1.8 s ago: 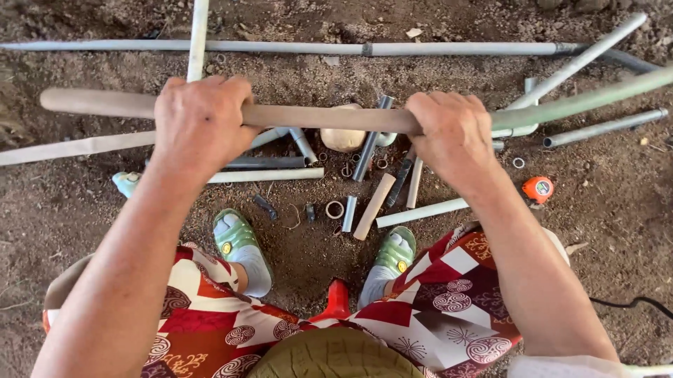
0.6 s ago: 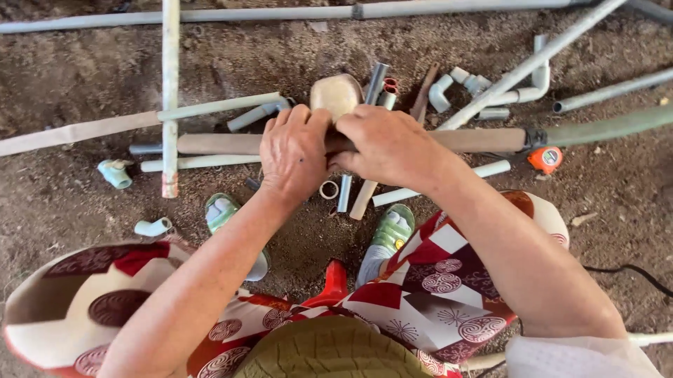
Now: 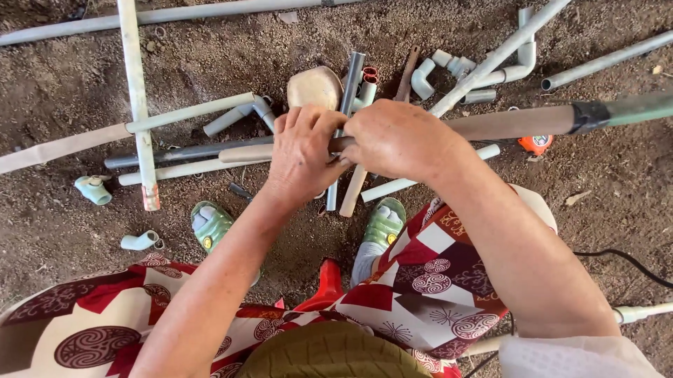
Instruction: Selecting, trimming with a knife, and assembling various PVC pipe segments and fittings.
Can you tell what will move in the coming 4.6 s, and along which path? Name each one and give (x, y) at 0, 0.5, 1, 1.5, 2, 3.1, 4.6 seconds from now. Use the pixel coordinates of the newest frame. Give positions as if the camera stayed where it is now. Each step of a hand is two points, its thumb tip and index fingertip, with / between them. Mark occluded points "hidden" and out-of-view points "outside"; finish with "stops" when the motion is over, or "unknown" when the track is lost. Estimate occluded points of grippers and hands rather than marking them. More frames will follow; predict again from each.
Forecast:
tan flat hose joined to green hose: (563, 119) (602, 112) (496, 117) (430, 139) (282, 132) (296, 94) (309, 108)
left hand: (353, 152)/(340, 122) (230, 130)/(227, 130) (311, 165)/(309, 164) (378, 137)/(378, 107) (238, 124)/(247, 135) (303, 128)/(305, 124) (324, 162)/(321, 149)
right hand: (350, 148)/(364, 152) (404, 122)/(399, 123) (320, 146)/(316, 140) (295, 142)/(282, 114) (334, 150)/(324, 122) (334, 126)/(322, 104) (346, 122)/(348, 124)

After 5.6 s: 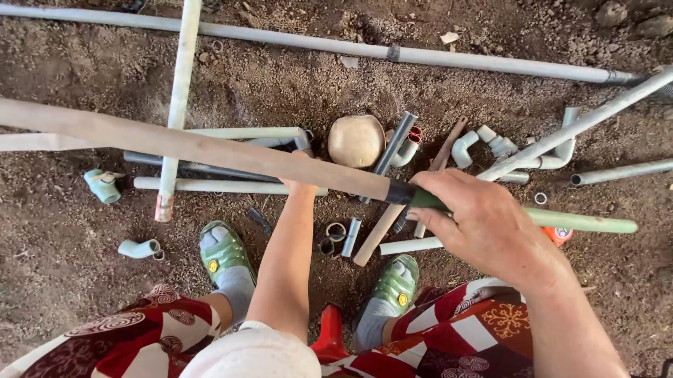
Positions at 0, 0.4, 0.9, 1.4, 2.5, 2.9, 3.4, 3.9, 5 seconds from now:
tan flat hose joined to green hose: (384, 189) (400, 181) (495, 152) (553, 168) (555, 210) (556, 227) (507, 231) (551, 255) outside
grey PVC elbow with pipe stub: (302, 142) (346, 193) (133, 195) outside (93, 252) (139, 282) (160, 347) outside (86, 301)
short grey PVC pipe: (263, 142) (240, 144) (171, 151) outside (53, 238) (98, 265) (91, 306) (48, 322) (28, 301)
left hand: (324, 159)/(318, 159) (353, 187)/(351, 188) (174, 200)/(189, 171) outside (180, 213)/(182, 196) (225, 224)/(215, 224) (283, 273)/(250, 241) (298, 289)/(261, 269) (136, 250)/(188, 224)
right hand: (420, 210)/(415, 197) (441, 198)/(439, 200) (527, 193)/(529, 147) (594, 193)/(567, 156) (572, 198)/(577, 149) (340, 218)/(299, 189) (310, 214)/(299, 199) (321, 223)/(317, 212) (287, 292)/(288, 248)

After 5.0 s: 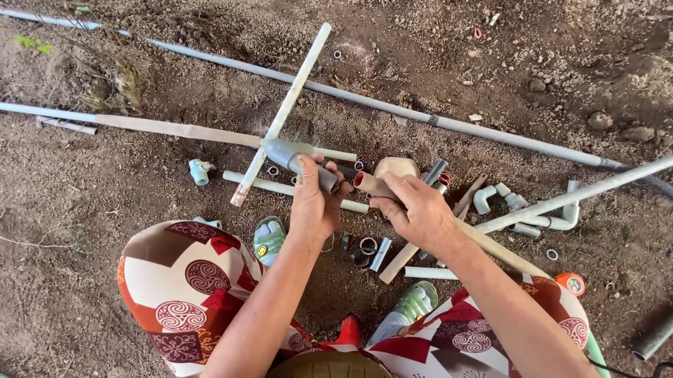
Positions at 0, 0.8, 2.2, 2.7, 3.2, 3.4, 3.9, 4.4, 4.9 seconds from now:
tan flat hose joined to green hose: (536, 273) (537, 274) (548, 279) stops
short grey PVC pipe: (271, 147) (275, 160) (281, 83) (296, 94) (305, 97) (308, 98) (308, 95) (303, 87) (296, 86)
left hand: (299, 157)/(321, 159) (306, 166)/(320, 162) (333, 167)/(319, 147) (320, 165)/(326, 151) (321, 166)/(329, 155) (321, 166)/(328, 158) (327, 168)/(330, 158) stops
right hand: (374, 200)/(380, 174) (365, 205)/(366, 179) (375, 199)/(376, 171) stops

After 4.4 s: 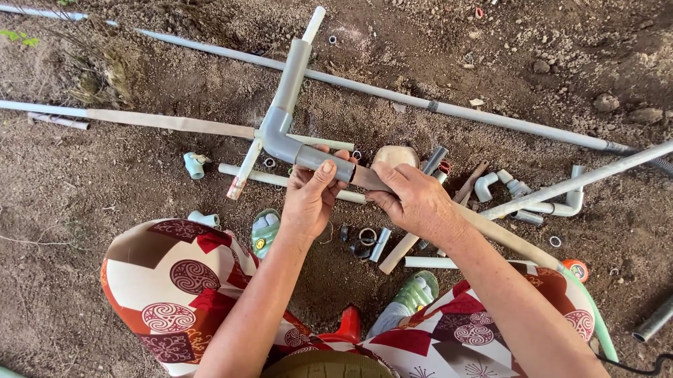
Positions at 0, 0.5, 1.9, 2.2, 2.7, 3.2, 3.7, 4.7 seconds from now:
tan flat hose joined to green hose: (552, 265) (551, 266) (554, 258) (549, 256) (571, 250) (550, 245) (567, 274) (598, 272)
grey PVC elbow with pipe stub: (282, 144) (279, 145) (329, 155) (329, 155) (319, 157) (301, 149) (328, 153) (346, 171)
short grey PVC pipe: (292, 73) (285, 72) (378, 152) (375, 150) (419, 126) (388, 157) (350, 191) hidden
left hand: (327, 161)/(326, 149) (325, 160)/(322, 147) (347, 175)/(337, 181) (349, 171)/(340, 185) (337, 171)/(328, 177) (314, 157)/(316, 171) (310, 145)/(345, 162) (340, 179)/(354, 167)
right hand: (371, 191)/(371, 164) (370, 190)/(370, 161) (402, 171)/(412, 140) (399, 168)/(411, 144) (455, 132)/(459, 121) (411, 168)/(424, 146) (425, 165)/(404, 166) (395, 189)/(408, 168)

